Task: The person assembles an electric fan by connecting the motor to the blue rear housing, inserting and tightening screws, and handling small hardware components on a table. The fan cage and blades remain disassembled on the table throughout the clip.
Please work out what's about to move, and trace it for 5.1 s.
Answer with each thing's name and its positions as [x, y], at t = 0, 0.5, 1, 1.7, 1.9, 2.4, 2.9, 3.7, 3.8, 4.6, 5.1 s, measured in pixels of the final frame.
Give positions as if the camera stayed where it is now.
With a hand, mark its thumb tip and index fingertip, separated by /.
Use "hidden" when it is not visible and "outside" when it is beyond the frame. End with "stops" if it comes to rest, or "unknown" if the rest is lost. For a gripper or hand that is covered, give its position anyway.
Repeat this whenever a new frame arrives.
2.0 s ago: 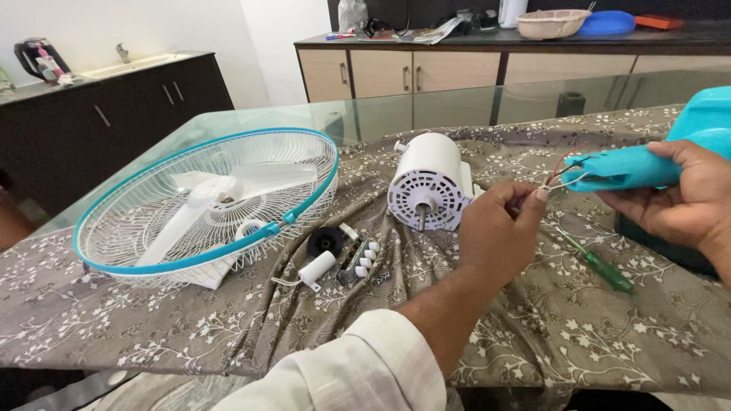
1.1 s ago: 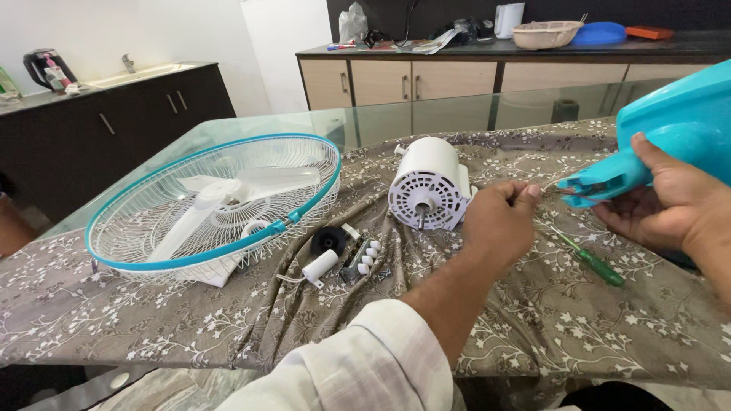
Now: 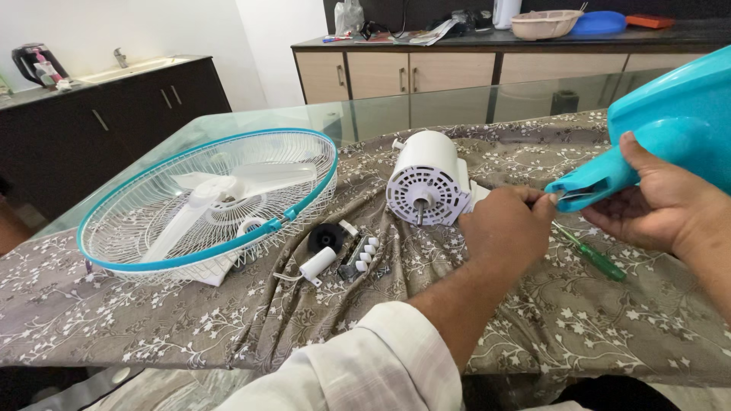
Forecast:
turquoise fan stand housing: [662, 137] [659, 139] [660, 140] [667, 151] [677, 150] [679, 153] [680, 153] [694, 151] [693, 151] [692, 149] [684, 148]
bundle of motor wires: [569, 195] [571, 201] [569, 202] [554, 220] [550, 225] [540, 236] [537, 226] [542, 219] [541, 219] [560, 217] [552, 214]
left hand: [554, 201]/[547, 210] [557, 208]/[546, 216] [553, 208]/[545, 220] [572, 232]/[525, 173] [581, 239]/[524, 161] [510, 236]/[504, 234] [518, 221]/[524, 226] [502, 228]/[511, 217] [501, 230]/[511, 219] [534, 218]/[542, 218] [532, 217]/[525, 234]
right hand: [630, 135]/[601, 174] [616, 143]/[584, 174] [615, 145]/[584, 179] [626, 167]/[586, 187] [607, 178]/[578, 192] [618, 182]/[599, 190] [626, 184]/[599, 193] [613, 206]/[600, 196] [608, 212]/[599, 196] [612, 195]/[587, 188] [621, 192]/[583, 190]

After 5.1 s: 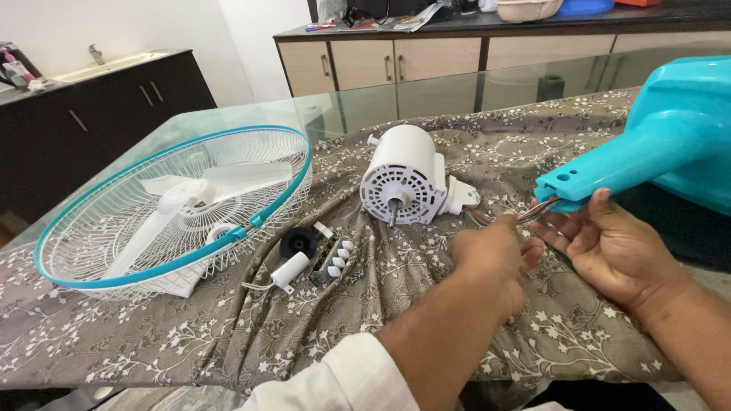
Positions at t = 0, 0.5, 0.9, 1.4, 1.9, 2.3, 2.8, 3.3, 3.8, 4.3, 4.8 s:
turquoise fan stand housing: [665, 139] [661, 142] [660, 140] [669, 139] [672, 140] [678, 142] [685, 161] [685, 164] [690, 168] [695, 171] [686, 159]
bundle of motor wires: [532, 211] [542, 208] [548, 202] [561, 211] [562, 215] [574, 214] [558, 213] [537, 217] [542, 218] [545, 211] [559, 204]
left hand: [511, 215]/[506, 232] [538, 217]/[537, 210] [534, 213]/[541, 211] [552, 220]/[554, 211] [558, 224]/[554, 223] [573, 221]/[538, 220] [546, 214]/[534, 212] [549, 229]/[528, 216] [533, 215]/[530, 213] [542, 231]/[525, 209] [541, 207]/[534, 210]
right hand: [602, 187]/[564, 185] [599, 186]/[559, 187] [582, 199]/[553, 189] [585, 202]/[558, 198] [630, 178]/[560, 186] [606, 184]/[556, 197] [606, 183]/[557, 188] [592, 184]/[549, 192] [584, 192]/[547, 194] [592, 191]/[554, 196] [598, 181]/[558, 187]

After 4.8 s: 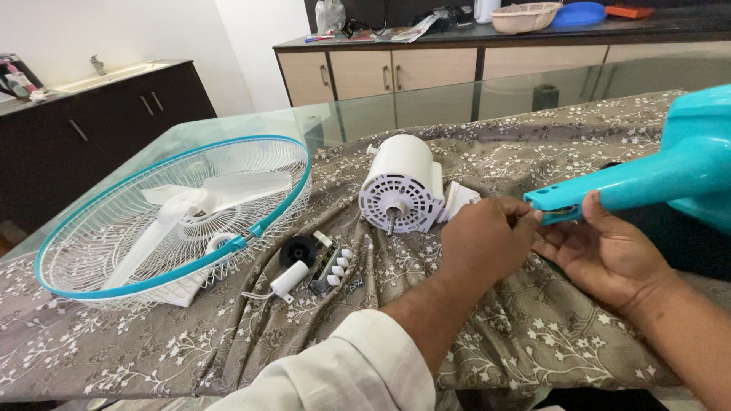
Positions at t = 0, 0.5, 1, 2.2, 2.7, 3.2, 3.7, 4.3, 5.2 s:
turquoise fan stand housing: [678, 169] [612, 116] [554, 119] [576, 118] [582, 115] [577, 116] [570, 113] [564, 115] [562, 116]
green screwdriver: hidden [554, 266] [554, 266] [554, 266] [597, 270] [617, 179] [567, 184] [547, 197] [550, 203]
bundle of motor wires: [555, 212] [524, 181] [516, 194] [511, 219] stops
left hand: [538, 215]/[531, 218] [515, 189]/[514, 206] [525, 217]/[467, 202] [535, 245]/[513, 189] [532, 245]/[515, 185] [527, 244]/[512, 187] [526, 245]/[510, 187] [529, 244]/[508, 188] [532, 247]/[510, 192]
right hand: [594, 190]/[555, 195] [550, 145]/[520, 176] [532, 159]/[517, 191] [554, 284]/[563, 269] [582, 264]/[568, 255] [623, 175]/[602, 176] [558, 185]/[557, 187] [543, 208]/[550, 192] [540, 208]/[546, 198]

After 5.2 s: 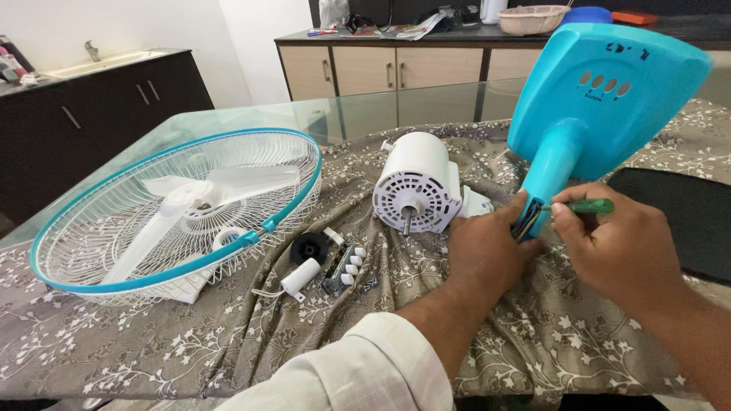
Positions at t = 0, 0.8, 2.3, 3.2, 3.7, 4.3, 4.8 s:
turquoise fan stand housing: [580, 119] [583, 117] [582, 121] [593, 119] [585, 117] [586, 118] [596, 121]
green screwdriver: [577, 207] [585, 208] [598, 194] [565, 217] [583, 216] [568, 225] [565, 220]
right hand: [556, 211]/[562, 201] [564, 208]/[569, 201] [580, 193]/[573, 196] [549, 219]/[552, 209] [564, 218]/[563, 212] [548, 224]/[550, 211] [547, 222]/[546, 209]

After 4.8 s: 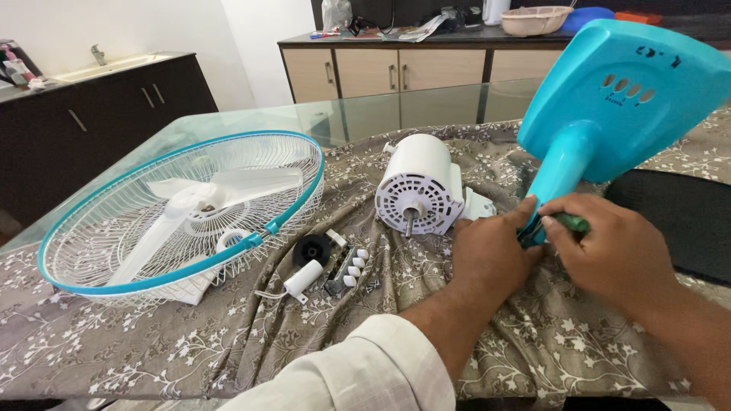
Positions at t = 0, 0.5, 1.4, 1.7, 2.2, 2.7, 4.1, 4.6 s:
turquoise fan stand housing: [598, 121] [615, 123] [650, 148] [667, 146] [681, 145] [692, 146] [689, 151] [687, 162]
green screwdriver: [568, 220] [551, 311] [558, 321] stops
bundle of motor wires: [531, 231] [531, 231] [533, 226] [534, 224] [532, 214] hidden [535, 222] [555, 215]
left hand: [546, 255]/[532, 198] [542, 253]/[536, 195] [536, 238]/[510, 171] [506, 214]/[513, 224] [509, 206]/[529, 217] [525, 204]/[525, 210] [503, 225]/[518, 237] [534, 230]/[531, 222]
right hand: [550, 223]/[548, 210] [576, 304]/[556, 281] [582, 181]/[558, 189] [612, 176]/[570, 182] [637, 173]/[585, 173] [629, 180]/[585, 179] [627, 177]/[594, 181] [623, 178]/[585, 183]

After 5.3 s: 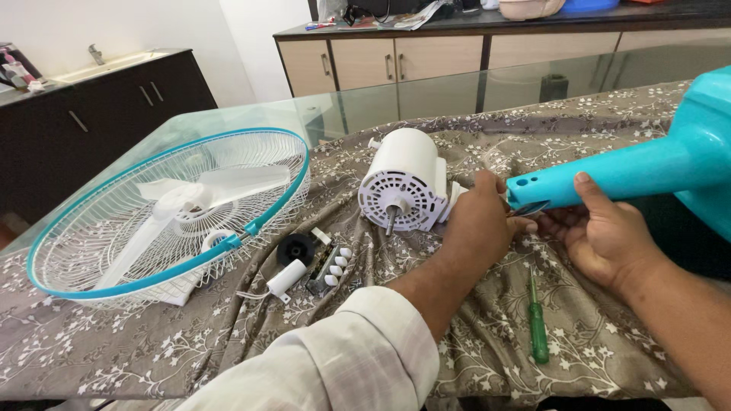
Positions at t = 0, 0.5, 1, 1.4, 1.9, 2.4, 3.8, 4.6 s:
turquoise fan stand housing: [678, 160] [677, 156] [674, 164] [670, 162] [645, 157] [625, 147] [591, 133] [597, 129]
white fan motor: [403, 180] [403, 180] [403, 180] [405, 173] [396, 183] [389, 183] stops
bundle of motor wires: [527, 211] [510, 213] [492, 215] [492, 215] [492, 215] [492, 215] [492, 215] hidden
left hand: [533, 226]/[498, 192] [529, 216]/[496, 195] [458, 228]/[480, 167] [441, 222]/[457, 191] [436, 206]/[451, 166] [429, 211]/[439, 161] [424, 204]/[436, 168] [425, 204]/[455, 145]
right hand: [582, 177]/[564, 183] [571, 183]/[556, 187] [574, 182]/[561, 187] [570, 185]/[558, 188] [545, 168]/[536, 172] [537, 152]/[523, 157] [504, 150]/[492, 154] [467, 176]/[464, 179]

